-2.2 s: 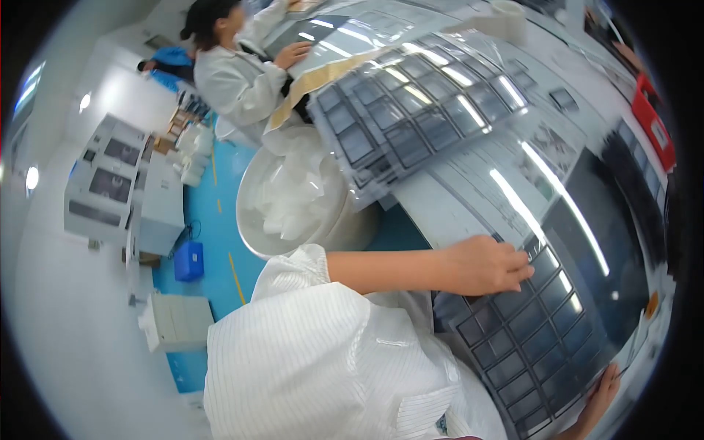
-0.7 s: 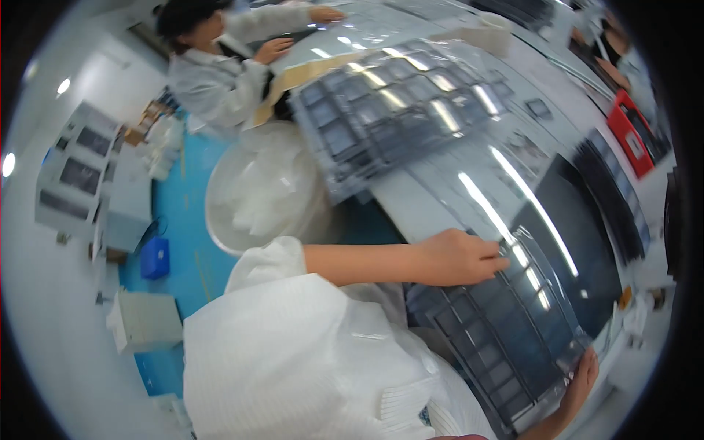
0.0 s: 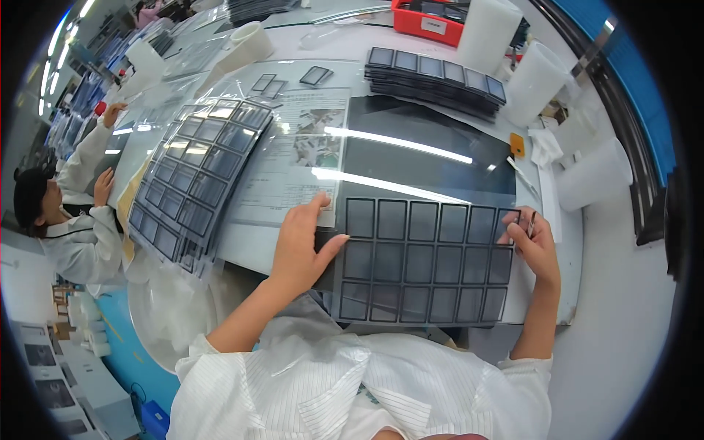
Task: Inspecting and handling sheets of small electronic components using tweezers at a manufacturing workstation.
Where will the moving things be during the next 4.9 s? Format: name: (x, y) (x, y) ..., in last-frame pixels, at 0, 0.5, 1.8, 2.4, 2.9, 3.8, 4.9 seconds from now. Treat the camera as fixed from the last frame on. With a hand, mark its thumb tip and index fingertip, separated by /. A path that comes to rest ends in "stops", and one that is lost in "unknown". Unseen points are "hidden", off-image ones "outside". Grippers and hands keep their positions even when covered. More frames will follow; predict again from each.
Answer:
slim metal tweezers: (531, 224) (527, 219) (525, 234) (518, 228) (520, 237) stops
left hand: (339, 239)/(326, 196) (341, 251)/(340, 230) (357, 248)/(336, 253) (346, 245)/(333, 247) (339, 247)/(339, 217) (338, 232)/(332, 229) (335, 232)/(332, 229)
right hand: (511, 224)/(508, 222) (509, 217)/(505, 218) (506, 255)/(496, 226) (501, 226)/(492, 233) (505, 230)/(496, 238) (502, 231)/(494, 239) unknown

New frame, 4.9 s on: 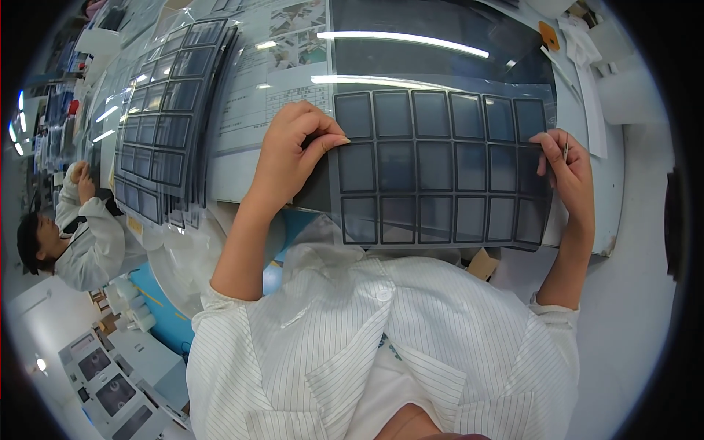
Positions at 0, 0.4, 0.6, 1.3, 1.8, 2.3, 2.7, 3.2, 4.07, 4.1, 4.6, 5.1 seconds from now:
clear film sheet with 18 black frames: (440, 167) (439, 168) (439, 168) (438, 168) (441, 169) (442, 167) (434, 161) (446, 146) (417, 179) (415, 178) (433, 187) (449, 200)
slim metal tweezers: (566, 148) (566, 149) (567, 148) (566, 149) (565, 151) (564, 151) (571, 147) (590, 122) hidden hidden hidden (588, 174)
left hand: (337, 140)/(333, 137) (336, 138)/(331, 133) (323, 132)/(316, 131) (335, 137)/(332, 135) (287, 114)/(294, 142) (287, 110)/(298, 156) (306, 108)/(314, 133) (342, 152)/(347, 131) (336, 154)/(334, 157) (336, 152)/(334, 155) (338, 129)/(339, 140) (346, 162)/(342, 175)

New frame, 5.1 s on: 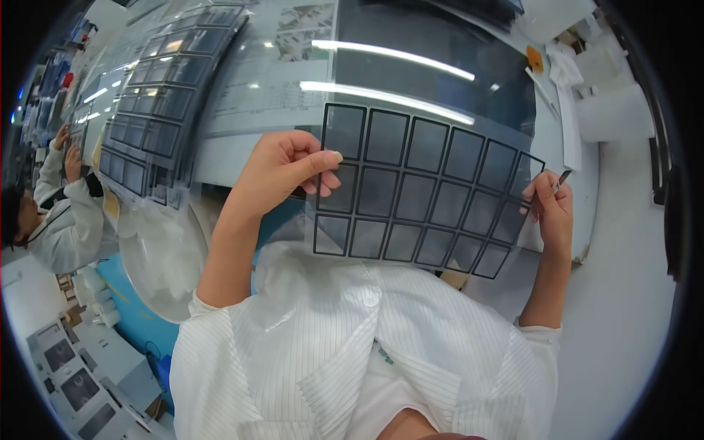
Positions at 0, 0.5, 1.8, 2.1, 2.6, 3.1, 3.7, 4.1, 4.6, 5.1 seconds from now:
clear film sheet with 18 black frames: (429, 198) (433, 211) (428, 217) (427, 216) (432, 221) (433, 222) (438, 221) (438, 221) (453, 201) (441, 199)
slim metal tweezers: (561, 180) (561, 185) (575, 202) (574, 205) (574, 203) (571, 201) (569, 199) (566, 198) (568, 183) (560, 175)
left hand: (334, 155)/(329, 167) (344, 174)/(339, 186) (340, 187)/(334, 200) (345, 187)/(337, 201) (340, 188)/(331, 200) (336, 186)/(328, 200) (329, 186)/(321, 201) (326, 184)/(316, 200) (343, 207)/(338, 203) (314, 193)/(305, 196)
right hand: (542, 173)/(532, 190) (544, 175)/(535, 192) (554, 189)/(545, 202) (556, 187)/(547, 203) (555, 186)/(547, 207) (553, 183)/(544, 206) (551, 182)/(540, 207) (549, 182)/(536, 209) (553, 170)/(537, 198) (544, 166)/(530, 194)

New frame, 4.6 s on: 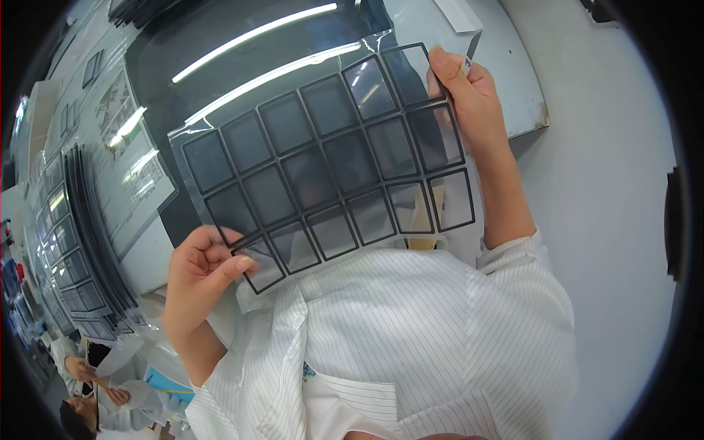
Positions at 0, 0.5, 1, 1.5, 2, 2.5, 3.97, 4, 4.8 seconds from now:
clear film sheet with 18 black frames: (328, 173) (311, 182) (310, 180) (308, 178) (307, 179) (302, 177) (305, 168) stops
slim metal tweezers: (471, 53) (454, 50) (454, 46) (457, 45) (467, 45) (471, 43) (471, 36) stops
left hand: (235, 249)/(232, 245) (203, 257)/(203, 260) (205, 256)/(206, 256) (210, 258)/(211, 258) (218, 256)/(213, 261) (221, 255)/(216, 263) (194, 226)/(211, 258) stops
right hand: (439, 50)/(441, 95) (424, 53)/(429, 95) (424, 52)/(431, 90) (428, 52)/(434, 86) (437, 52)/(439, 78) (443, 50)/(447, 75) (439, 46)/(436, 67) (439, 45)/(438, 69) (446, 48)/(435, 62)

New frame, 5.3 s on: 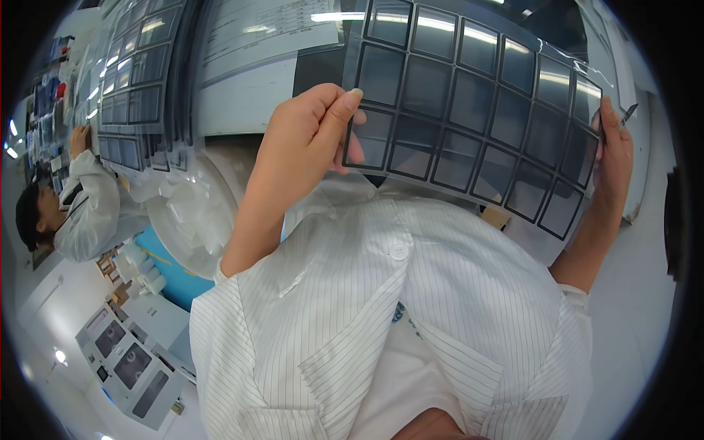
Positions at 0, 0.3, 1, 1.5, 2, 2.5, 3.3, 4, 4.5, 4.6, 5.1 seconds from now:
clear film sheet with 18 black frames: (480, 108) (480, 106) (478, 107) (478, 108) (478, 106) (489, 106) (489, 92) (491, 90) (498, 86) (499, 82) (482, 79)
slim metal tweezers: (628, 114) (627, 114) (625, 108) (625, 109) (625, 108) (623, 102) (612, 84) (606, 89) (605, 86) (606, 84) (587, 100)
left hand: (361, 95)/(356, 133) (380, 114)/(345, 129) (368, 93)/(343, 126) (366, 92)/(343, 127) (364, 92)/(341, 126) (360, 88)/(341, 120) (336, 63)/(323, 96) (322, 63)/(311, 97) (319, 62)/(310, 97) (318, 60)/(308, 95) (348, 91)/(340, 107)
right hand: (604, 102)/(596, 129) (602, 100)/(595, 129) (601, 100)/(595, 129) (601, 100)/(594, 129) (602, 100)/(593, 126) (601, 95)/(591, 117) (591, 75)/(587, 108) (589, 69)/(580, 103) (588, 67)/(581, 99) (590, 64)/(581, 96) (570, 86)/(563, 90)

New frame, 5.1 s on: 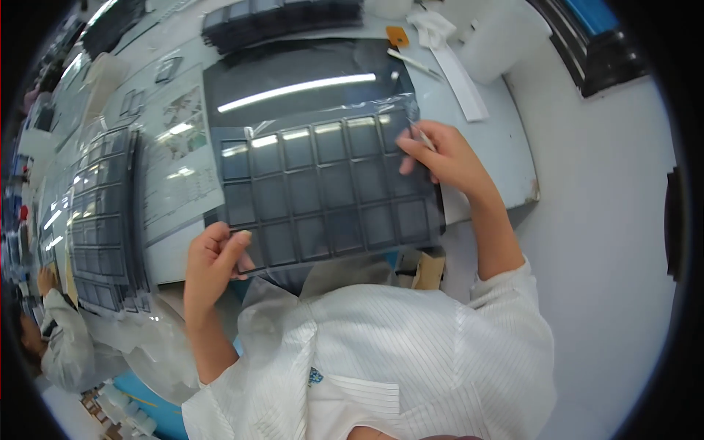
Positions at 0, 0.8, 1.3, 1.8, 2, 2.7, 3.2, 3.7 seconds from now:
clear film sheet with 18 black frames: (319, 189) (457, 143) (422, 174) stops
clear film sheet with 13 black frames: (99, 198) (99, 198) (86, 223) (274, 171) (263, 141) (239, 193) (244, 216) (233, 219)
slim metal tweezers: (425, 140) (527, 105) (375, 110) hidden hidden hidden hidden (328, 173)
left hand: (243, 233)/(243, 245) (330, 154)/(305, 150) (114, 152)/(97, 136) (251, 247)/(247, 241) (185, 188)/(174, 181) (197, 263)/(192, 259) (221, 280)/(206, 257) (249, 315)/(225, 265)
right hand: (403, 142)/(404, 146) (512, 105)/(518, 105) (358, 132)/(355, 123) (292, 70)/(300, 119) outside/(296, 58) (315, 189)/(318, 206) (317, 229)/(324, 238) (308, 197)/(312, 198)

